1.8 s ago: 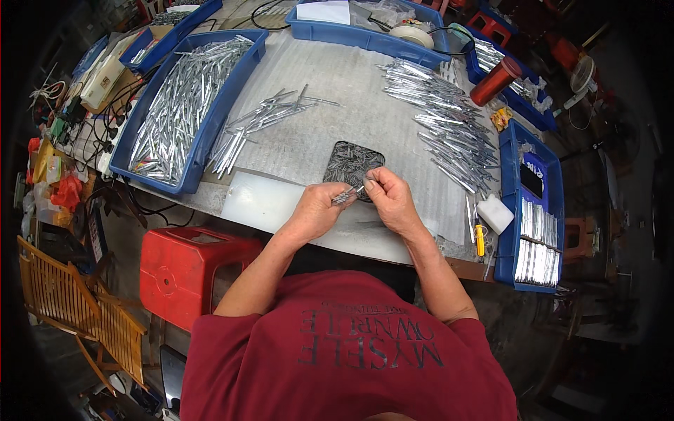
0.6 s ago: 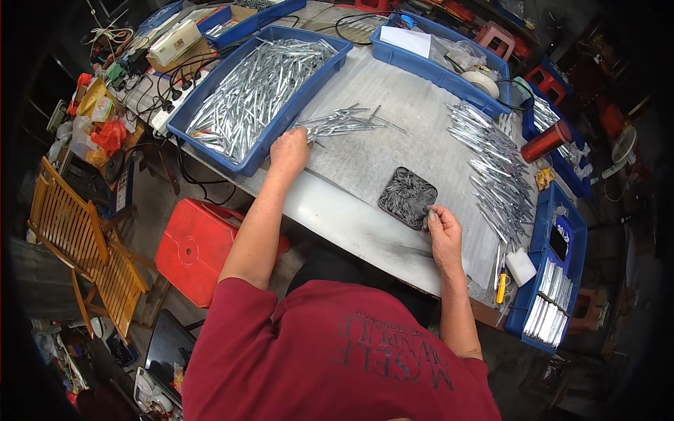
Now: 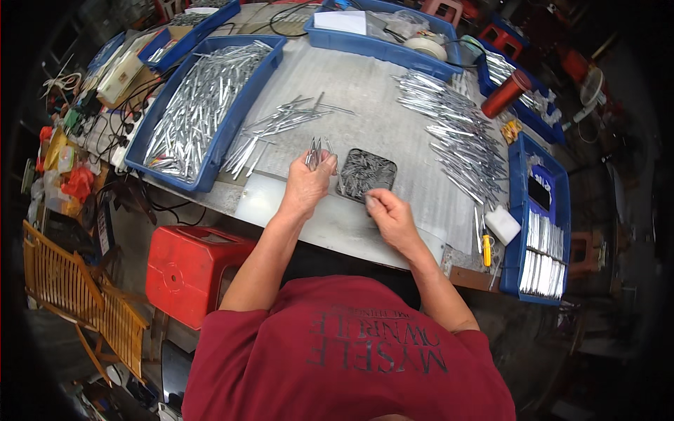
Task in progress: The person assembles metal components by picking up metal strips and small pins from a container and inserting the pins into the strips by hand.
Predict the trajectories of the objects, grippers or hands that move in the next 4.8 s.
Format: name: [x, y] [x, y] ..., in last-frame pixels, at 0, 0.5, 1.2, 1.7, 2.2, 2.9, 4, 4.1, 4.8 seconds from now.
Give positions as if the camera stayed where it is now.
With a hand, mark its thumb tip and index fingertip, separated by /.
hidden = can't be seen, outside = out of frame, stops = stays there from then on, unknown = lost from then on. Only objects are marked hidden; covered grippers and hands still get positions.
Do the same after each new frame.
bundle of silver metal strips: [314, 156] [342, 191] [345, 202] [342, 199] [344, 198] [348, 200] [354, 199] [354, 199] [272, 159]
left hand: [338, 157]/[331, 163] [349, 181]/[348, 177] [347, 204]/[348, 196] [350, 201]/[347, 195] [357, 200]/[354, 196] [360, 202]/[358, 197] [363, 200]/[361, 195] [364, 200]/[362, 194] [284, 163]/[282, 168]
right hand: [370, 198]/[367, 196] [377, 208]/[382, 208] [387, 184]/[388, 178] [394, 180]/[389, 177] [384, 184]/[382, 178] [381, 183]/[376, 182] [381, 181]/[379, 185] [381, 181]/[379, 185] [406, 179]/[397, 179]

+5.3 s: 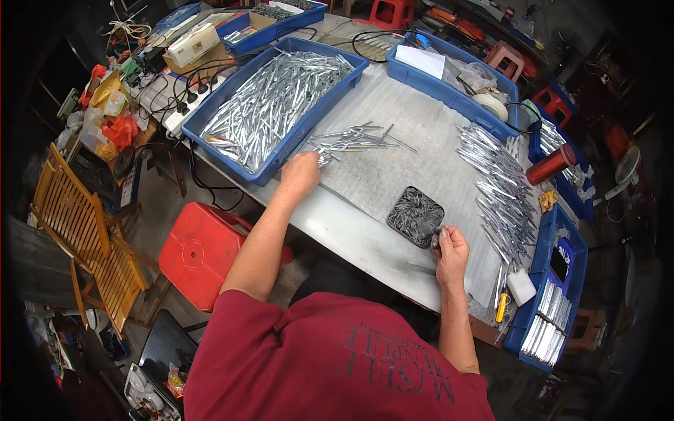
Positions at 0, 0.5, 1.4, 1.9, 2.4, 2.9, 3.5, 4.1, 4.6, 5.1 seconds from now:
bundle of silver metal strips: [322, 158] [376, 217] [378, 213] [377, 226] [381, 224] [388, 224] [394, 233] [396, 234] [399, 228] [409, 193]
left hand: [321, 168]/[315, 161] [378, 222]/[375, 216] [398, 216]/[399, 218] [392, 231]/[390, 231] [393, 229]/[391, 230] [398, 227]/[394, 227] [397, 234]/[400, 230] [395, 238]/[401, 234] [401, 231]/[404, 225] [421, 203]/[411, 209]
right hand: [444, 228]/[436, 229] [416, 227]/[419, 214] [434, 237]/[436, 232] [428, 221]/[426, 219] [433, 222]/[433, 220] [433, 225]/[432, 213] [422, 232]/[424, 223] [425, 230]/[424, 218] [423, 224]/[423, 228] [455, 228]/[452, 227]

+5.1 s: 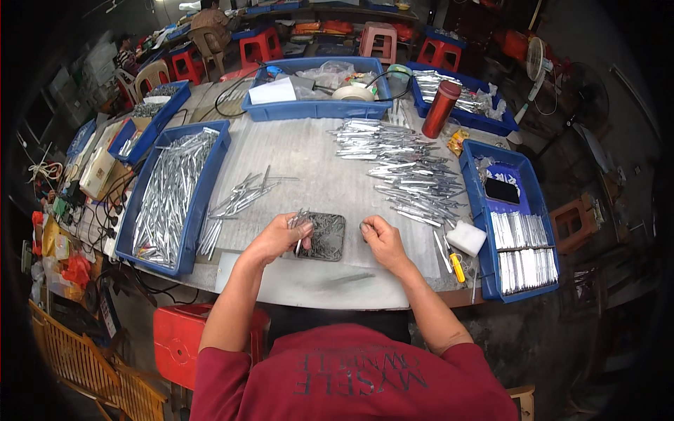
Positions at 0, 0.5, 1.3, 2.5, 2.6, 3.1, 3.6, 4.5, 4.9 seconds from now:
bundle of silver metal strips: [299, 222] [345, 156] [371, 144] hidden hidden hidden hidden hidden hidden
silver metal strip: hidden hidden hidden hidden hidden hidden hidden [271, 224] [293, 249]
left hand: [314, 225]/[308, 234] [352, 166]/[347, 172] [361, 149]/[372, 138] [255, 186]/[264, 164] [236, 197]/[242, 176] [227, 207]/[225, 201] [247, 206]/[242, 205] [281, 227]/[280, 227] [295, 245]/[297, 242]
right hand: [363, 226]/[363, 225] [360, 232]/[361, 231] [354, 239]/[356, 237] [358, 234]/[359, 232] [359, 234]/[361, 231] [366, 229]/[367, 228] [365, 230]/[366, 229] [343, 231]/[343, 230] [325, 253]/[326, 256]

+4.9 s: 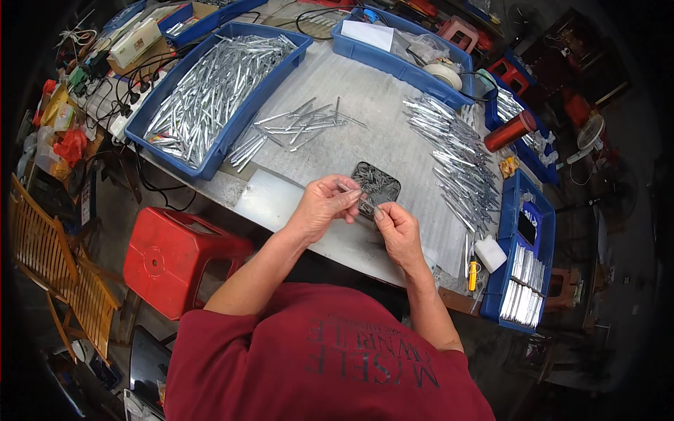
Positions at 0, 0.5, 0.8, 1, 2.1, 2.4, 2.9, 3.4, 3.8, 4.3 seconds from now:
silver metal strip: [351, 194] [359, 231] [353, 229] [350, 227] [364, 207] [369, 209] [368, 210] [374, 207] [374, 202] [380, 206]
left hand: [356, 191]/[357, 188] [358, 231]/[358, 227] [348, 230]/[347, 230] [345, 229]/[343, 230] [358, 209]/[357, 207] [362, 212]/[361, 207] [361, 212]/[362, 207] [367, 209]/[369, 206] [365, 205]/[366, 201] [374, 205]/[373, 201]
right hand: [377, 210]/[374, 214] [388, 221]/[387, 217] [389, 192]/[389, 188] [381, 189]/[380, 181] [390, 199]/[387, 186] [384, 208]/[383, 194] [383, 211]/[380, 198] [388, 204]/[383, 187] [388, 197]/[387, 195] [392, 199]/[393, 202]

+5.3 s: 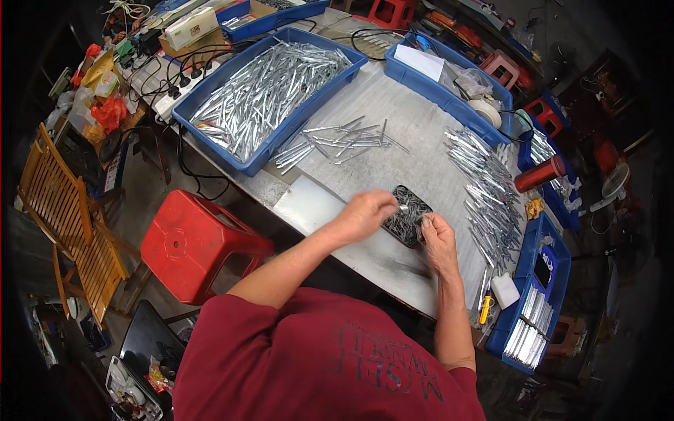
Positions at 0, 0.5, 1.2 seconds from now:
silver metal strip: [401, 207] [395, 208] [384, 209]
silver metal strip: [352, 156] [354, 155] [379, 202]
left hand: [397, 214]/[396, 209] [341, 162]/[338, 157] [390, 213]/[391, 208]
right hand: [422, 219]/[417, 223] [422, 229]/[417, 231] [408, 235]/[406, 236]

